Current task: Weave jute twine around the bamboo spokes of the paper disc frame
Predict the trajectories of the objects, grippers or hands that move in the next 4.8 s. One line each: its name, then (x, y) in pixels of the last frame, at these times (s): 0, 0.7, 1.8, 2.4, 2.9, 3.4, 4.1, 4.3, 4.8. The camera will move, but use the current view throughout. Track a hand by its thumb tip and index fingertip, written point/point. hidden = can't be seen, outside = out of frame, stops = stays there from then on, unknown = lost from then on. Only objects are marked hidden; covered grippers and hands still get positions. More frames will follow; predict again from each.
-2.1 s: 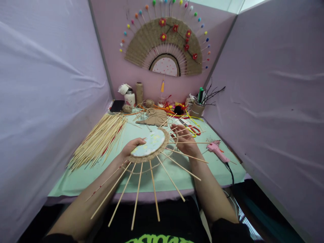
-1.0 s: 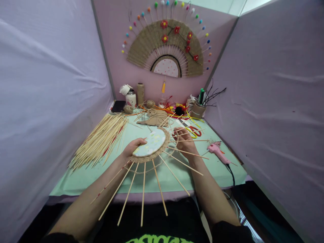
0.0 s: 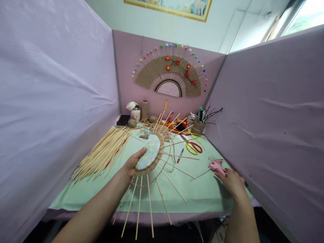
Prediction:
paper disc frame with bamboo spokes: (150, 153) (153, 153) (157, 157) (157, 157) (157, 158) (157, 158) (157, 158) (156, 157) (155, 162)
pink hot glue gun: (218, 168) (222, 155) (189, 148) (189, 147) (190, 147) (190, 147) (200, 146) (217, 161) (221, 170)
left hand: (148, 149)/(155, 147) (150, 150)/(157, 148) (155, 153)/(159, 149) (154, 154)/(160, 150) (153, 154)/(159, 150) (154, 154)/(159, 149) (153, 154)/(160, 150) (153, 154)/(160, 150) (154, 158)/(160, 151)
right hand: (216, 172)/(224, 170) (222, 156)/(216, 156) (192, 150)/(186, 151) (191, 150)/(186, 148) (191, 150)/(187, 147) (191, 149)/(186, 148) (198, 150)/(196, 152) (212, 160)/(216, 165) (183, 157)/(178, 149)

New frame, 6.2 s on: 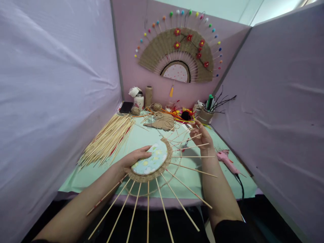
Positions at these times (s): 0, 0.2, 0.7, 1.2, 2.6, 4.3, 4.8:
paper disc frame with bamboo spokes: (152, 159) (152, 160) (149, 160) (147, 159) hidden (130, 153) (138, 151)
black pen: hidden hidden hidden hidden hidden (236, 235) (207, 141)
jute twine strand: (190, 133) (191, 133) (178, 135) (174, 135) (163, 137) stops
right hand: (198, 125)/(197, 121) (201, 125)/(201, 121) (181, 127)/(181, 127) (177, 131)/(177, 130) (220, 231)/(218, 218) (237, 218)/(234, 224) (220, 144)/(218, 142)

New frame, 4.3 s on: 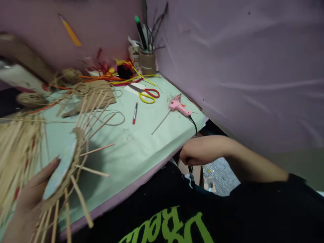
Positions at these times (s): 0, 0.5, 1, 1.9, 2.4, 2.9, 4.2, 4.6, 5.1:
paper disc frame with bamboo spokes: (64, 169) (59, 169) (58, 169) (57, 168) (60, 168) (60, 166) (60, 168) (63, 167) (63, 170)
black pen: (191, 175) (148, 102) (141, 100) (147, 96) (150, 97) (146, 107) (159, 87) (148, 92) (146, 82)
left hand: (51, 177)/(64, 171) (55, 167)/(70, 155) (53, 167)/(68, 154) (51, 166)/(64, 152) (52, 166)/(63, 152) (53, 165)/(62, 151) (52, 166)/(63, 152) (53, 165)/(62, 153) (61, 165)/(64, 156)
right hand: (191, 161)/(190, 167) (161, 99)/(159, 96) (152, 91)/(152, 92) (150, 70)/(150, 81) (152, 79)/(151, 81) (138, 84)/(143, 87) (172, 73)/(164, 73) (157, 78)/(154, 79) (151, 64)/(145, 68)

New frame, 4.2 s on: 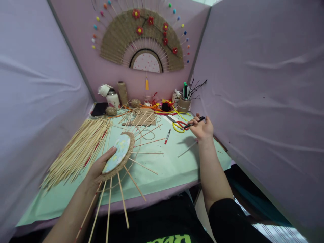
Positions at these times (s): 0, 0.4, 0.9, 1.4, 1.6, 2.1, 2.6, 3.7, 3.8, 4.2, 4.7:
paper disc frame with bamboo spokes: (118, 155) (119, 154) (122, 156) (127, 157) (128, 159) (128, 160) (126, 157) (136, 148) (136, 147) (138, 151) (139, 151)
black pen: (194, 122) (184, 123) (185, 117) outside hidden hidden hidden hidden hidden hidden hidden
jute twine strand: (147, 134) (147, 134) (147, 134) (147, 134) (147, 134) (147, 134) (147, 134) (158, 129) (158, 130) (157, 134) (157, 134)
left hand: (117, 151)/(123, 145) (118, 150)/(121, 145) (123, 152)/(125, 147) (125, 152)/(128, 149) (124, 153)/(126, 150) (125, 154)/(127, 151) (124, 152)/(126, 149) (136, 144)/(138, 137) (136, 144)/(137, 138) (137, 148)/(140, 140) (138, 149)/(141, 141)
right hand: (206, 115)/(200, 114) (194, 116)/(192, 116) (192, 107)/(188, 109) outside unknown

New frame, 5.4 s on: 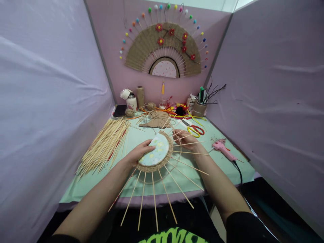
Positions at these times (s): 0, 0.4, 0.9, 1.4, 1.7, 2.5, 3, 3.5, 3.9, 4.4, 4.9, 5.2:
pink hot glue gun: (223, 149) (223, 149) (223, 149) (223, 149) (223, 149) (223, 149) (223, 149) (223, 148) (222, 143) (194, 123) (178, 128) (178, 128)
jute twine strand: (174, 134) (172, 133) (171, 133) (171, 134) (171, 134) (174, 131) (171, 140) stops
left hand: (157, 148)/(157, 142) (155, 145)/(156, 140) (155, 144)/(156, 141) (156, 146)/(156, 142) (157, 146)/(156, 142) (158, 149)/(159, 144) (151, 146)/(154, 138) (151, 146)/(153, 137) (151, 147)/(154, 138) (153, 149)/(155, 141) stops
right hand: (174, 133)/(175, 133) (172, 132)/(172, 132) (172, 132)/(172, 132) (172, 132)/(172, 133) (171, 133)/(172, 133) (172, 133)/(172, 126) (190, 131)/(190, 127) (223, 153)/(228, 150) (220, 143)/(223, 144) (197, 121)/(191, 127) (180, 126)/(179, 136) (180, 126)/(180, 136)

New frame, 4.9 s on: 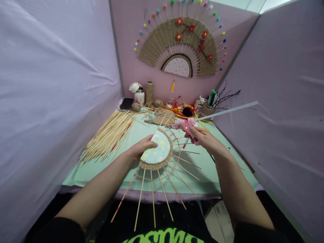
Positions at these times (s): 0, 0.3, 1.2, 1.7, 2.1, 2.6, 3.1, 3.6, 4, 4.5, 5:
pink hot glue gun: (189, 128) (188, 128) (188, 128) (212, 125) (222, 147) (225, 151) stops
jute twine strand: (178, 140) (178, 140) (178, 140) (178, 140) (178, 140) (179, 127) (177, 131) (176, 132) stops
right hand: (189, 126)/(186, 136) (188, 126)/(186, 136) (188, 125)/(187, 136) (212, 125)/(207, 132) (221, 149)/(224, 150) (181, 125)/(178, 123) (177, 128)/(177, 131) (176, 128)/(177, 133) (176, 127)/(178, 133) (177, 128)/(178, 133) (174, 130)/(176, 134)

